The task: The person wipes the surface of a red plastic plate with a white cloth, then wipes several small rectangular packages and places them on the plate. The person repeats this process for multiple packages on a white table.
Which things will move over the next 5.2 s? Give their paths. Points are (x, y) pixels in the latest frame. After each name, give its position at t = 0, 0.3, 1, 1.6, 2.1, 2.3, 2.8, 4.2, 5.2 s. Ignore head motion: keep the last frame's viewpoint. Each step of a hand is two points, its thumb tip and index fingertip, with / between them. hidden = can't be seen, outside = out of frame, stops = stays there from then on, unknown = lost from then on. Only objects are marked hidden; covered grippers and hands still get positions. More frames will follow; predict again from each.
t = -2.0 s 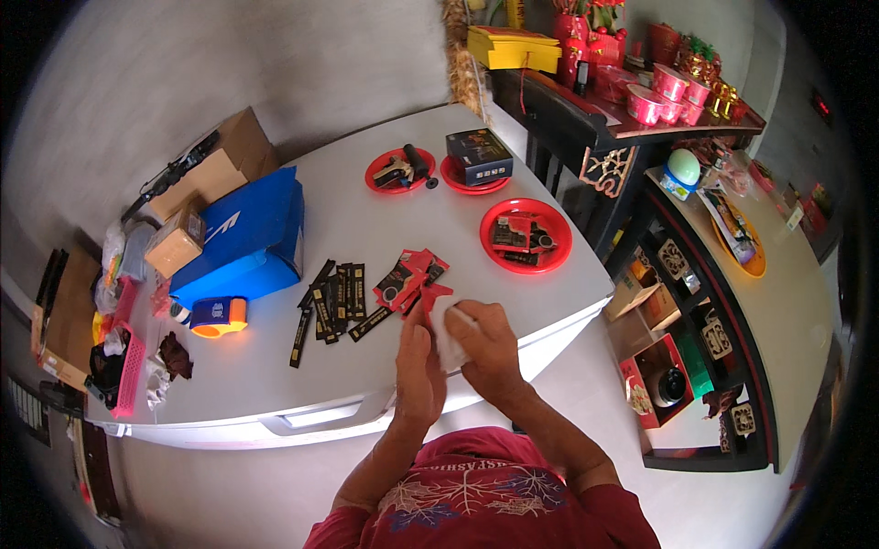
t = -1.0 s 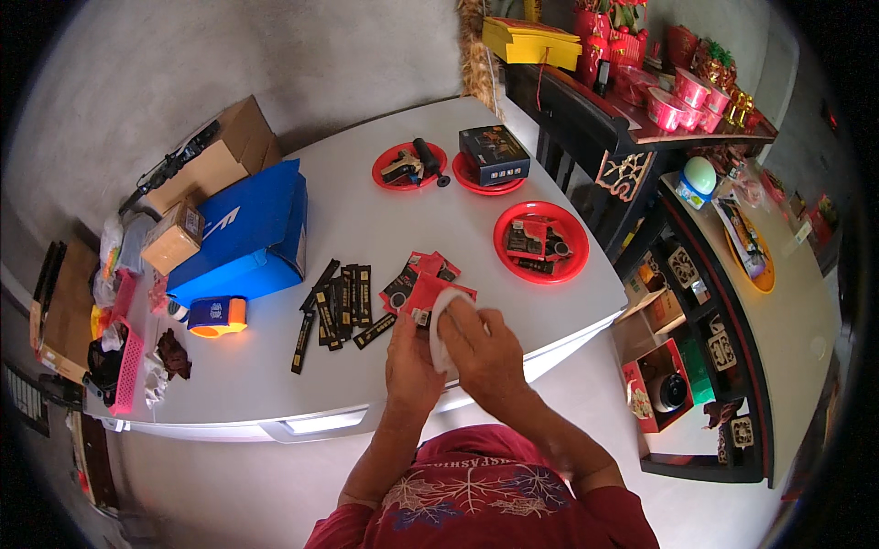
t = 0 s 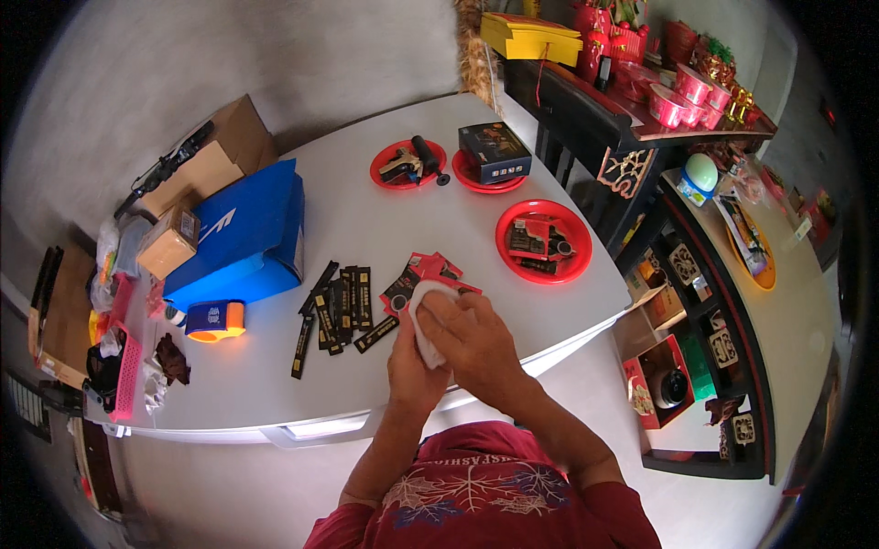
white cloth: (426, 318) (457, 378) (504, 349) (446, 390) (588, 304) (595, 306) (590, 312) (469, 321) (467, 351)
red and black sachet: (450, 292) (426, 307) (424, 329) (424, 325) (527, 252) (557, 236) (555, 243) (552, 250) (552, 250)
red and black sachet: (400, 292) (400, 292) (400, 292) (400, 292) (400, 292) (400, 292) (400, 292) (483, 274) (459, 303)
left hand: (400, 313)/(432, 295) (407, 314)/(418, 295) (397, 316)/(415, 297) (399, 305)/(414, 302) (511, 249)/(498, 230) (537, 236)/(535, 217) (552, 251)/(552, 233) (442, 274)/(477, 256) (428, 302)/(465, 278)
right hand: (442, 342)/(426, 313) (478, 381)/(444, 362) (521, 348)/(493, 312) (476, 402)/(443, 380) (601, 318)/(591, 287) (604, 311)/(597, 281) (601, 317)/(591, 290) (484, 339)/(477, 314) (476, 379)/(466, 348)

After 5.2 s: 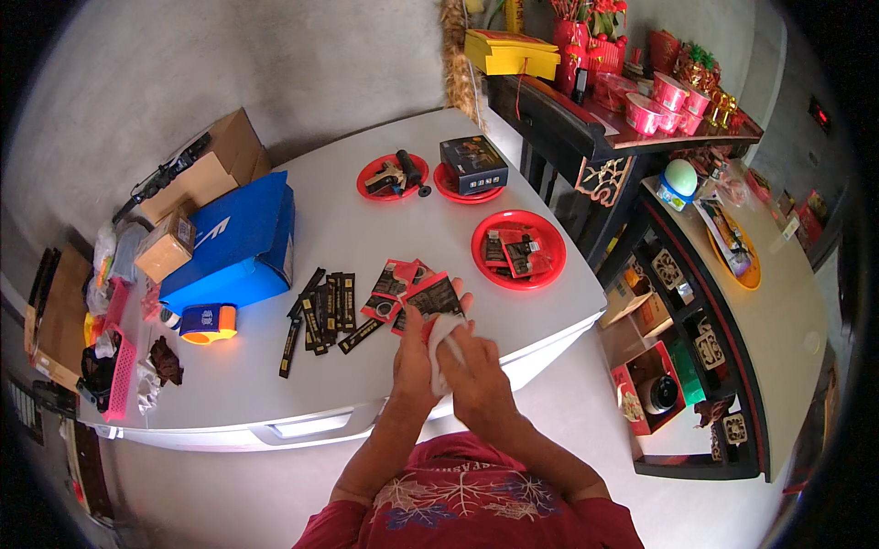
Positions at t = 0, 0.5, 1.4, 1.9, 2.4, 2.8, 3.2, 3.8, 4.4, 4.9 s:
white cloth: (442, 349) (436, 384) (435, 375) (425, 345) (444, 352) (448, 313) (441, 379) (440, 351) (565, 303) (568, 312)
red and black sachet: (433, 302) (427, 323) (444, 322) (441, 306) (432, 312) (431, 319) (427, 322) (426, 305) (517, 238) (549, 250)
left hand: (405, 302)/(441, 281) (397, 318)/(419, 304) (412, 322)/(428, 307) (400, 316)/(429, 299) (414, 319)/(425, 301) (414, 322)/(435, 304) (409, 326)/(420, 307) (418, 315)/(417, 297) (504, 236)/(491, 225) (537, 250)/(531, 235)
right hand: (452, 376)/(441, 345) (461, 389)/(437, 370) (452, 382)/(435, 361) (441, 365)/(422, 343) (461, 374)/(444, 347) (459, 340)/(449, 304) (460, 388)/(436, 372) (460, 368)/(436, 346) (572, 315)/(566, 287) (572, 323)/(566, 295)

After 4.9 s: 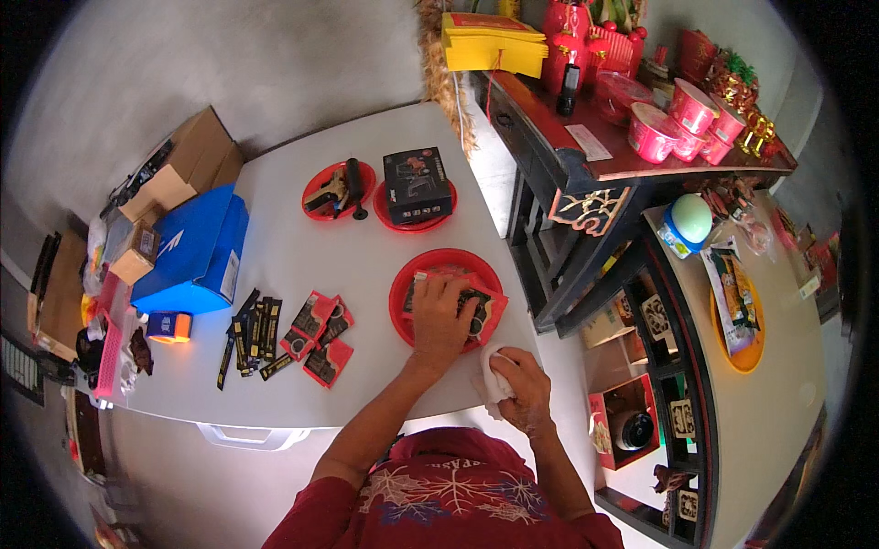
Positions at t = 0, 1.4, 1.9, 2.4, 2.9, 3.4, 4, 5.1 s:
white cloth: (494, 379) (487, 390) (320, 371) (327, 378) (330, 435) (310, 413) (324, 428) (306, 371)
red and black sachet: (315, 313) (297, 302) (344, 341) (350, 366) (325, 373) (313, 371) (311, 366) hidden
left hand: (473, 301)/(466, 283) (303, 309)/(298, 303) (307, 346)/(347, 333) (308, 370)/(352, 358) (301, 372)/(328, 348) (274, 366)/(319, 351) (289, 366)/(316, 351) (289, 371)/(323, 355)
right hand: (499, 389)/(494, 361) (493, 394)/(487, 368) (335, 384)/(316, 362) (341, 398)/(320, 373) (352, 441)/(325, 412) (326, 432)/(300, 410) (346, 439)/(319, 419) (313, 390)/(301, 361)

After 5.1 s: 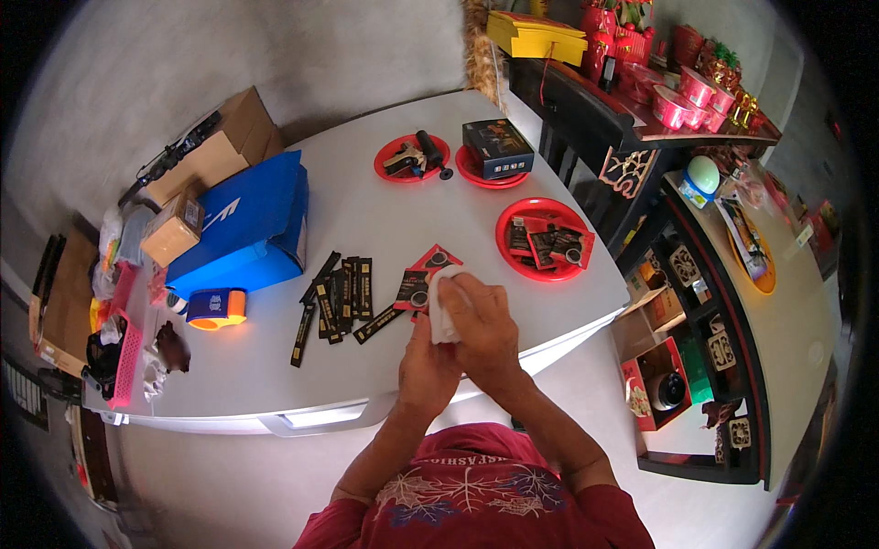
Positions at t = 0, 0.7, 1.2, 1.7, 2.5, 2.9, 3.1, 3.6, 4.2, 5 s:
white cloth: (444, 303) (446, 369) (426, 339) (469, 309) (453, 369) (461, 324) (490, 371) (565, 330) (568, 332) (570, 324)
red and black sachet: hidden (432, 306) (439, 301) (437, 309) (442, 308) (444, 294) (460, 277) (562, 207) (560, 225) (561, 229)
red and black sachet: (413, 290) (413, 290) (413, 290) (413, 290) (413, 290) (413, 290) (413, 290) (413, 290) (413, 290) (403, 276)
left hand: (413, 313)/(448, 293) (410, 308)/(431, 286) (396, 305)/(435, 291) (430, 305)/(443, 284) (412, 306)/(440, 292) (437, 306)/(449, 287) (452, 280)/(450, 257) (550, 226)/(561, 210) (559, 250)/(566, 225) (415, 278)/(388, 259)
right hand: (447, 327)/(443, 290) (466, 374)/(448, 343) (446, 357)/(419, 332) (494, 329)/(464, 292) (475, 380)/(447, 355) (476, 342)/(463, 308) (509, 373)/(486, 353) (574, 343)/(563, 313) (579, 341)/(566, 318) (583, 333)/(568, 309)

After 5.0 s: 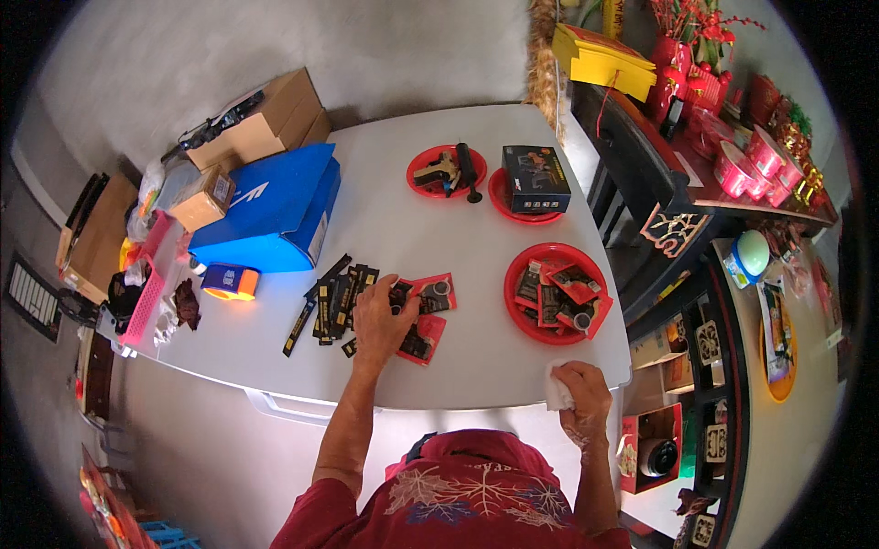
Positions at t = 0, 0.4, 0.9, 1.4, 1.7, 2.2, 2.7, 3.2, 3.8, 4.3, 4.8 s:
white cloth: (558, 387) (490, 385) (432, 339) (427, 369) (427, 363) (452, 397) (493, 403) (404, 401) (411, 382) (422, 389) (390, 367)
red and black sachet: (401, 298) (433, 319) (420, 358) (416, 339) (413, 351) (409, 359) (413, 369) (410, 369) (385, 368) (394, 366) hidden
left hand: (416, 301)/(394, 275) (409, 299)/(445, 290) (406, 337)/(448, 327) (396, 336)/(432, 322) (392, 340)/(435, 329) (394, 350)/(414, 334) (405, 360)/(405, 342) (381, 363)/(429, 351) (378, 360)/(412, 341) (385, 352)/(404, 332) (376, 351)/(415, 343)
right hand: (569, 400)/(560, 372) (494, 383)/(486, 353) (431, 360)/(435, 323) (436, 389)/(433, 354) (436, 386)/(424, 350) (457, 406)/(443, 374) (465, 404)/(481, 372) (413, 410)/(404, 387) (421, 403)/(407, 373) (439, 406)/(424, 373) (399, 393)/(389, 359)

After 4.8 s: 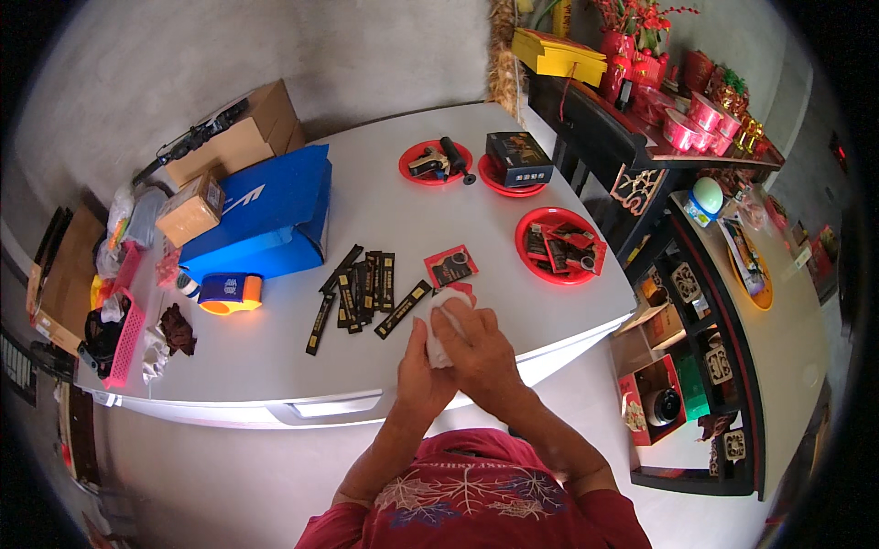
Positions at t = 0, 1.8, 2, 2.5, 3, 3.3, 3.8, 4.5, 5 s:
white cloth: (441, 327) (547, 362) (599, 316) (589, 310) (594, 312) (596, 312) (597, 304) (475, 319) (487, 375)
red and black sachet: hidden (489, 281) (519, 238) (550, 222) (557, 220) stops
red and black sachet: (450, 266) (450, 266) (450, 266) (450, 266) (450, 266) (450, 263) (478, 238) (485, 278) (496, 298)
left hand: (418, 319)/(454, 303) (478, 272)/(479, 260) (513, 230)/(510, 219) (553, 211)/(548, 206) (518, 227)/(509, 205) (455, 292)/(431, 260) (465, 241)/(470, 237) (454, 288)/(475, 279) (465, 301)/(480, 286)
right hand: (451, 353)/(441, 317) (552, 365)/(537, 340) (596, 329)/(595, 299) (593, 327)/(593, 295) (597, 326)/(595, 297) (599, 323)/(597, 296) (588, 318)/(593, 286) (489, 338)/(479, 307) (505, 386)/(491, 353)

